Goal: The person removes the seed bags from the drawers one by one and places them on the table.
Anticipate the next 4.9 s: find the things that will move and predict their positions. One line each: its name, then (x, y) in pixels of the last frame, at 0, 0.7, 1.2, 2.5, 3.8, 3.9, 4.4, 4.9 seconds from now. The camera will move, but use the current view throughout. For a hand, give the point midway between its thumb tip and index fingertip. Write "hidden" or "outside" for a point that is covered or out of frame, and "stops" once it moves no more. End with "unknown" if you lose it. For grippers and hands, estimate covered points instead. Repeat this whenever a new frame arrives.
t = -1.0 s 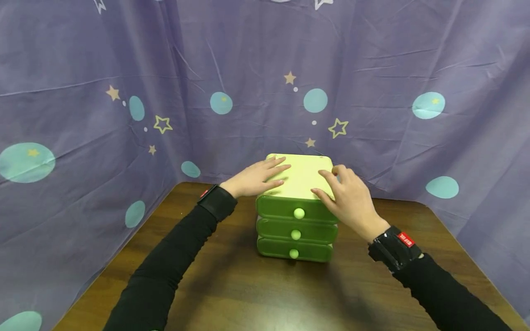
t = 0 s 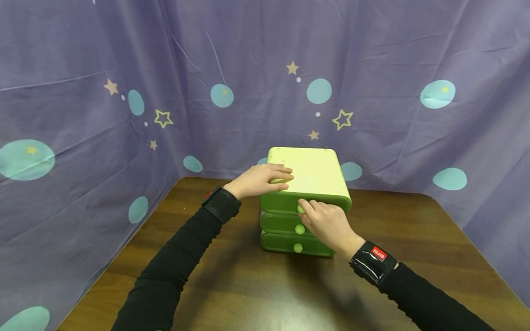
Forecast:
green plastic drawer with round knob: (303, 204) (305, 208) (308, 224) (309, 244) stops
right hand: (307, 209) (308, 217) (311, 243) (313, 284) (325, 215) (325, 215) (310, 221) (320, 227)

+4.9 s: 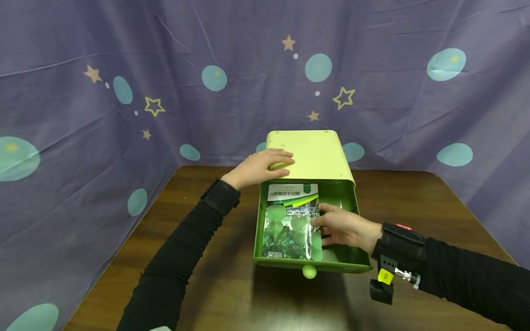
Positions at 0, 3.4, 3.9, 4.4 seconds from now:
green vegetable seed bag: (292, 222) hidden (383, 246) (384, 250)

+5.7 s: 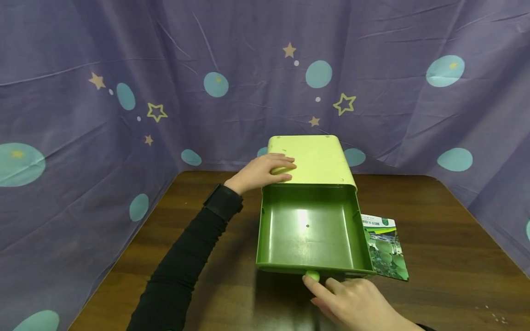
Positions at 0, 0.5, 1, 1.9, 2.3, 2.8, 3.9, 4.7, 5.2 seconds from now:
green plastic drawer with round knob: (312, 235) (312, 234) (313, 224) (310, 192) stops
green plastic drawer with round knob: hidden hidden hidden (304, 215) (304, 215) (304, 216) (309, 243) (310, 254) (310, 257)
right hand: (314, 292) (323, 281) (319, 251) (315, 199) (304, 218) (307, 225) (318, 267) (314, 298) (300, 319)

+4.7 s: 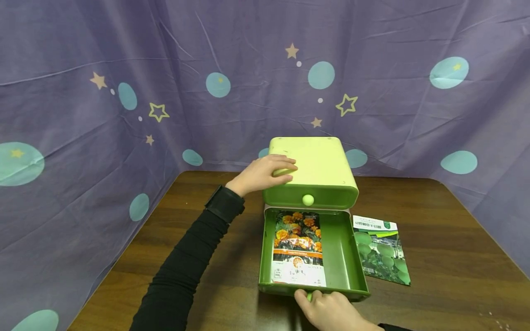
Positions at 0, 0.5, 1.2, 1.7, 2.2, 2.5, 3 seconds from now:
orange marigold seed bag: (298, 248) (298, 248) (298, 248) (298, 248) (293, 258) (290, 257) (295, 253)
right hand: (317, 301) (304, 320) (295, 297) (330, 233) (318, 242) (312, 250) (316, 251)

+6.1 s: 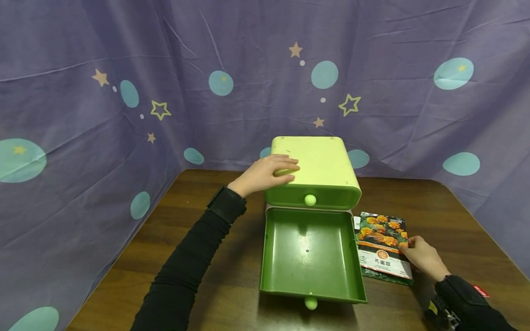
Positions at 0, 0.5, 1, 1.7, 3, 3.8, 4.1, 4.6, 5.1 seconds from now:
green plastic drawer with round knob: (311, 257) (311, 257) (311, 257) (312, 257) (313, 240) (309, 216) stops
green plastic drawer with round knob: hidden hidden hidden hidden hidden (306, 235) (306, 235) (307, 236) (310, 252)

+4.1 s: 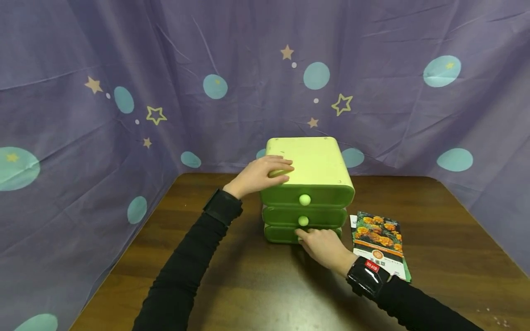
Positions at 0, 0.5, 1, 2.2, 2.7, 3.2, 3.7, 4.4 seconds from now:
green plastic drawer with round knob: (302, 235) (303, 236) (306, 252) (309, 272) stops
orange marigold seed bag: hidden hidden (309, 255) (309, 255) (309, 255) (309, 255) (301, 263) (284, 262)
right hand: (305, 240) (307, 246) (309, 275) (312, 329) unknown

